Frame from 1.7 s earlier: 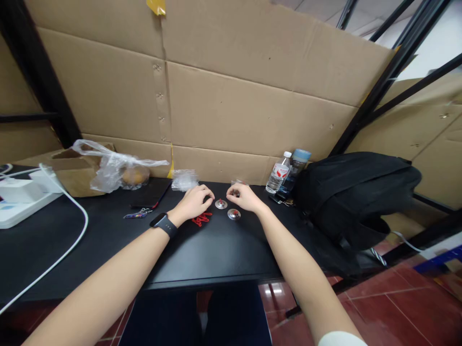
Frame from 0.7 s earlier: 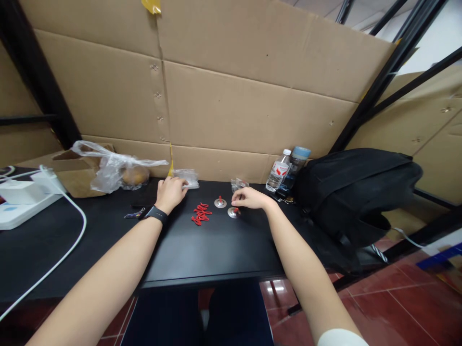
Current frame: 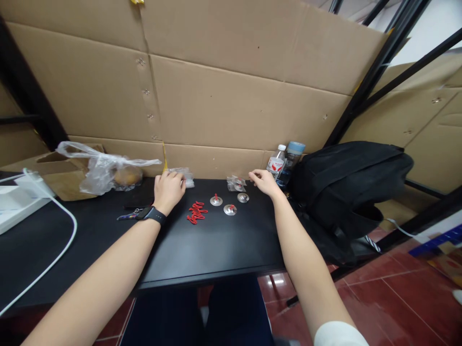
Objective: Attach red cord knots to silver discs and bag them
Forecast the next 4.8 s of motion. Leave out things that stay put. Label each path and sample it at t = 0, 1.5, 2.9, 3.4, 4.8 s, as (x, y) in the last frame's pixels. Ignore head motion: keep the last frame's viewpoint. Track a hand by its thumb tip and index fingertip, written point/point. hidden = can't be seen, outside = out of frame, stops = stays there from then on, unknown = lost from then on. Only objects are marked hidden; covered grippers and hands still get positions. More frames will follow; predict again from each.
silver disc with red knot: (216, 201) (214, 203) (210, 189) (208, 190) hidden
silver disc with red knot: (230, 210) (229, 209) (215, 186) (211, 189) (220, 199)
left hand: (185, 182)/(185, 183) (213, 201)/(212, 203) (210, 186)/(210, 188) (208, 188)/(210, 189) (216, 213)/(223, 210)
right hand: (249, 174)/(248, 179) (231, 213)/(229, 211) (216, 184)/(218, 186) (210, 191)/(211, 183) (225, 206)/(224, 202)

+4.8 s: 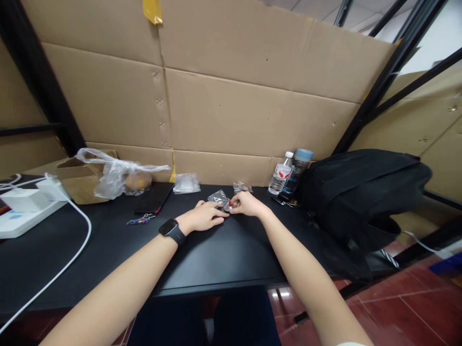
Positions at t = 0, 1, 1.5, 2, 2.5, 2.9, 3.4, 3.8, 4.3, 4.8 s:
silver disc with red knot: (227, 207) (224, 206) (223, 203) (224, 206) (223, 204) (223, 206) (222, 204) (252, 182) (254, 194) hidden
small clear zip bag: (218, 199) (223, 205) (223, 199) (224, 205) (224, 204) (224, 206) (224, 205) (253, 183) (254, 194) (254, 195)
left hand: (224, 220)/(230, 217) (210, 210)/(220, 203) (215, 202)/(214, 200) (217, 209)/(217, 207) (214, 206)/(217, 206) (215, 206)/(216, 207) (214, 205)/(212, 206) (208, 200)/(212, 198) (204, 206)/(207, 207) (205, 207)/(205, 210)
right hand: (232, 213)/(231, 209) (231, 199)/(227, 198) (230, 202)/(230, 201) (227, 214)/(224, 206) (228, 200)/(225, 203) (225, 202)/(227, 203) (225, 211)/(228, 209) (254, 187)/(256, 190) (260, 198)/(265, 189) (251, 211)/(247, 201)

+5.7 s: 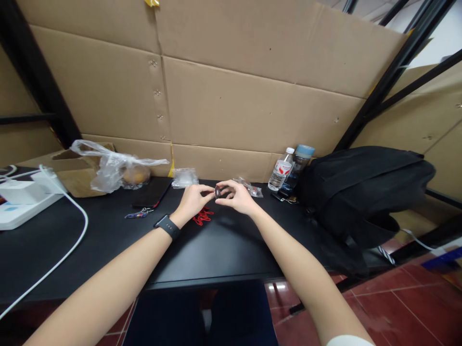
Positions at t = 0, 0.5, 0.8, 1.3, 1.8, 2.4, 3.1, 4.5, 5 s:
silver disc: (219, 192) (218, 192) (218, 192) (220, 195) (224, 206) stops
silver disc: hidden hidden hidden hidden hidden (248, 200) (228, 190) (219, 190) (223, 197)
red cord knot: (214, 191) (214, 191) (216, 192) (222, 195) (227, 201) stops
red cord knot: hidden hidden hidden hidden hidden hidden (216, 196) (215, 190) (224, 201)
left hand: (217, 193)/(218, 193) (216, 193)/(218, 194) (216, 193)/(218, 193) (217, 191)/(220, 192) (212, 197)/(215, 197) (205, 205)/(205, 208) (214, 197)/(212, 199) (216, 192)/(217, 193) (222, 200)/(224, 197)
right hand: (216, 203)/(216, 187) (217, 202)/(218, 186) (217, 201)/(220, 191) (224, 197)/(223, 199) (229, 198)/(229, 201) (249, 209)/(244, 200) (228, 201)/(225, 187) (221, 190)/(221, 193) (224, 197)/(225, 200)

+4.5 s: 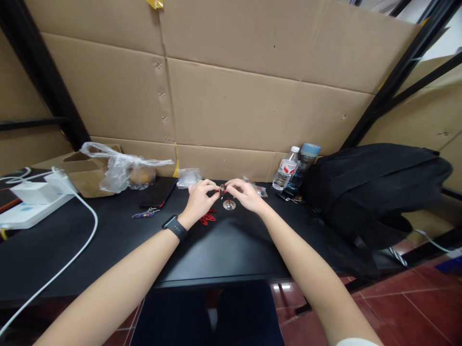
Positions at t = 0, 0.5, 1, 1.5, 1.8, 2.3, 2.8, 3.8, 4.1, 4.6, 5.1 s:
silver disc: (229, 205) (229, 205) (229, 205) (229, 205) (229, 205) (229, 205) (227, 205) (225, 197) (223, 193) (221, 195) hidden
silver disc: (223, 190) (227, 197) (236, 215) (238, 214) (238, 214) (238, 214) (238, 214) (231, 198) (227, 193) stops
red cord knot: (219, 190) (229, 201) (238, 211) (240, 211) (240, 211) (240, 211) (240, 211) hidden hidden hidden (232, 191)
small clear zip bag: hidden hidden hidden hidden hidden (189, 178) (221, 189) stops
left hand: (221, 192)/(222, 193) (226, 200)/(229, 198) (215, 201)/(222, 199) (192, 193)/(194, 191) (191, 194)/(194, 191) (193, 192)/(197, 188) (221, 202)/(229, 199) (222, 196)/(222, 199) (223, 193)/(224, 195) stops
right hand: (226, 191)/(226, 193) (229, 197)/(230, 200) (240, 210)/(241, 211) (236, 206)/(241, 204) (237, 206)/(241, 205) (238, 205)/(241, 204) (231, 203)/(228, 207) (235, 197)/(235, 198) (228, 195)/(229, 195) (224, 195)/(222, 185) (222, 200)/(224, 185)

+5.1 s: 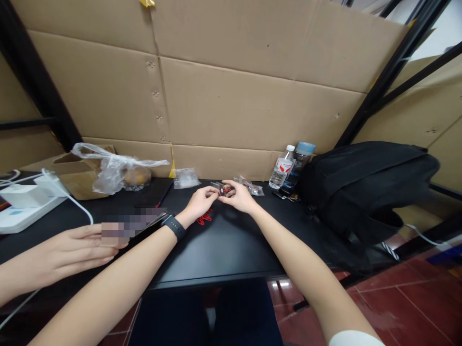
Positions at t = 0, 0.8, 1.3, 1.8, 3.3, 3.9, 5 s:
silver disc: (223, 191) (226, 201) (226, 198) (226, 200) (233, 200) (226, 201) hidden
red cord knot: (228, 190) (230, 200) (232, 196) hidden (236, 197) (230, 201) hidden
small clear zip bag: (215, 185) (215, 185) (215, 185) (215, 185) (221, 194) stops
left hand: (219, 194)/(221, 194) (215, 198)/(221, 190) (219, 200)/(219, 202) (219, 202)/(221, 203) (221, 209)/(227, 207) (222, 212)/(228, 209) (214, 194)/(215, 195)
right hand: (219, 199)/(220, 184) (225, 209)/(223, 204) (227, 204)/(225, 198) (227, 204)/(226, 200) (233, 206)/(233, 200) (232, 205)/(229, 199) (228, 194)/(228, 195)

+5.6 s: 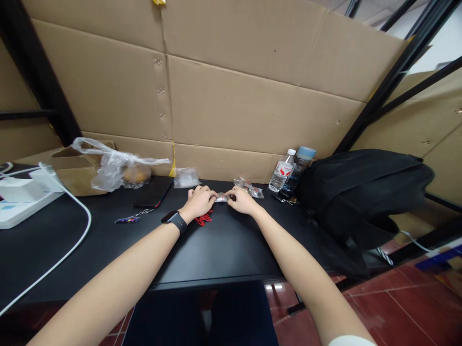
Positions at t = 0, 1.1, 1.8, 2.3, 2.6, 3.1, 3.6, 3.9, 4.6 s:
silver disc: (222, 198) (241, 177) hidden hidden hidden hidden hidden hidden hidden
small clear zip bag: (222, 197) (240, 177) (248, 191) hidden hidden hidden hidden hidden hidden
left hand: (216, 197)/(218, 198) (211, 190)/(215, 188) (207, 195)/(211, 194) (206, 206)/(204, 207) stops
right hand: (229, 200)/(225, 197) (244, 179)/(245, 176) (261, 179)/(262, 175) (251, 211)/(246, 200) (250, 211)/(245, 201) (254, 206)/(249, 197) (254, 210)/(247, 200) (252, 214)/(242, 200) (255, 214)/(248, 203)

